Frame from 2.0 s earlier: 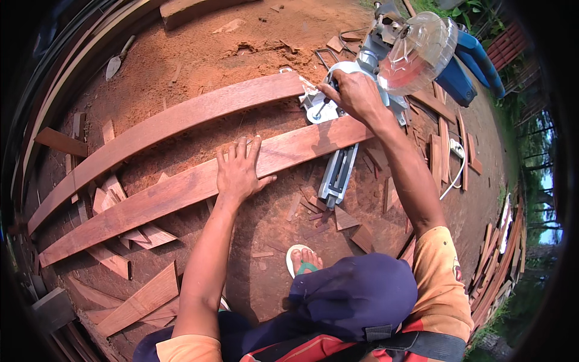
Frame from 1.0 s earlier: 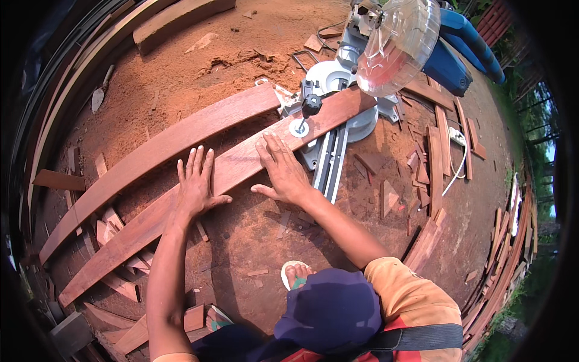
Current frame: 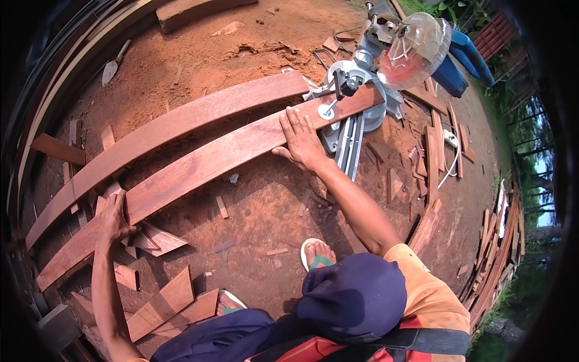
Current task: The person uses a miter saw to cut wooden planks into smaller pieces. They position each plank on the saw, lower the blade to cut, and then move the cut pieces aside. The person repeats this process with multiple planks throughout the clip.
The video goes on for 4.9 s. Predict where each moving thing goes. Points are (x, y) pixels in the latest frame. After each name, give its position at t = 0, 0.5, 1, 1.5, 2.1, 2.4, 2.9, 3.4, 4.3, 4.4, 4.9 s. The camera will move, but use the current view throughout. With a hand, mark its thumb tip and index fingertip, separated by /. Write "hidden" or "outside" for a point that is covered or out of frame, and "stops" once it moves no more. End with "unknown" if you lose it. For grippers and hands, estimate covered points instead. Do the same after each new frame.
long reddish wooden plank: (204, 166) (208, 162) (210, 161) (204, 160) (264, 141) (228, 155) (246, 140) (229, 147) (220, 153) (222, 151) (226, 150)
hold-down clamp with black knob: (346, 89) (346, 89) (346, 89) (346, 89) (346, 89) (346, 89) (346, 89) (326, 91) (339, 90) stops
left hand: (135, 231)/(122, 191) (138, 230)/(124, 189) (140, 227)/(124, 188) (267, 172)/(253, 117) (269, 167)/(262, 125) (304, 139)/(271, 109) (311, 122)/(284, 119) (305, 114)/(270, 113) (295, 117)/(262, 121) stops
right hand: (272, 151)/(283, 115) (273, 150)/(280, 115) (274, 150)/(280, 116) (279, 155)/(279, 116) (357, 128)/(353, 109) (356, 130)/(350, 108) (364, 102)/(361, 77) (327, 96)/(322, 79) (357, 102)/(367, 95) (358, 102)/(369, 95) (361, 106)/(371, 98)

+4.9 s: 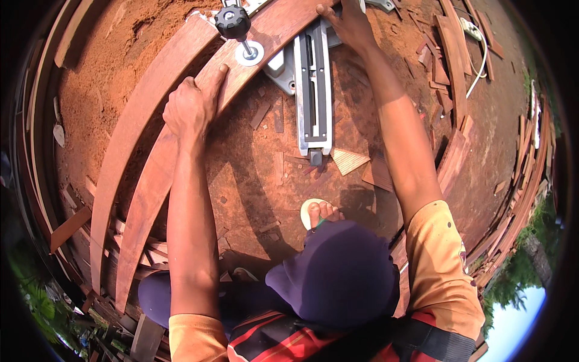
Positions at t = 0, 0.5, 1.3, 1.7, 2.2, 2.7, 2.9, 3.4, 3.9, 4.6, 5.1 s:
long reddish wooden plank: (163, 163) (162, 162) (165, 168) (143, 216) (144, 219) (142, 218) (144, 219) (145, 220) (168, 165) (168, 168) (171, 176)
hold-down clamp with black knob: (233, 23) (233, 23) (233, 23) (233, 23) (233, 23) (233, 23) (233, 23) (233, 23) (236, 25) (236, 23) (264, 32)
left hand: (226, 68)/(194, 94) (221, 67)/(193, 87) (220, 55)/(209, 84) (227, 52)/(221, 74) (232, 50)/(225, 72) (231, 51)/(224, 73) (231, 51)/(225, 72) (231, 53)/(224, 74) (223, 52)/(213, 81) (253, 81)/(211, 67) (238, 129)/(195, 99)
right hand: (320, 7)/outside (321, 9)/outside (311, 49)/(319, 17) (290, 22)/(238, 14) (277, 0)/outside (297, 4)/outside (284, 5)/outside (295, 11)/(272, 2) (259, 14)/(242, 7) (262, 23)/(244, 17) (260, 43)/(297, 25)

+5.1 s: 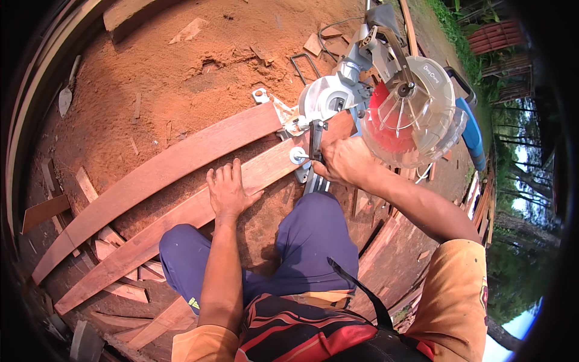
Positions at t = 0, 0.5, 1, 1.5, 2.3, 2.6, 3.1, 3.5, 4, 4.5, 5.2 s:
long reddish wooden plank: (194, 211) (189, 211) (186, 211) (162, 220) (155, 224) (156, 225) (155, 227) stops
miter saw with blue handle: (403, 110) (403, 110) (402, 109) (365, 150) (350, 176) (351, 177) (353, 167) (356, 159) (358, 148) (364, 135) (373, 116)
left hand: (259, 194)/(235, 160) (257, 191)/(233, 158) (262, 179)/(239, 154) (214, 176)/(193, 170) (206, 187)/(184, 188) stops
right hand: (316, 164)/(335, 159) (347, 112)/(366, 101) (446, 150)/(459, 114) (391, 208)/(412, 183) (360, 235)/(369, 226) (363, 234)/(368, 229) (366, 227)/(378, 211) (371, 219)/(380, 203) (375, 206)/(382, 196) (377, 188)/(387, 182) (403, 170)/(428, 154)

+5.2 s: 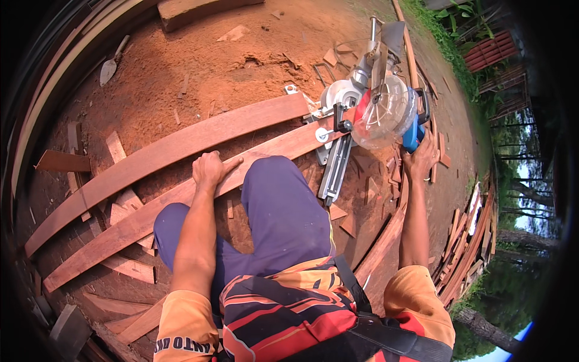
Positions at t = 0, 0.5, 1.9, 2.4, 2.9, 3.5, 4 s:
long reddish wooden plank: (181, 195) (183, 193) (163, 205) (139, 209) (134, 200) (140, 208) (148, 202)
miter saw with blue handle: (380, 110) (338, 184) stops
left hand: (242, 161)/(216, 164) (240, 162)/(214, 165) (246, 157)/(220, 159) (250, 150)/(230, 148) (255, 173)/(230, 139) (242, 168)/(217, 152) (223, 201)/(203, 155)
right hand: (408, 150)/(426, 132) (352, 204)/(352, 199) (361, 119)/(364, 121) unknown

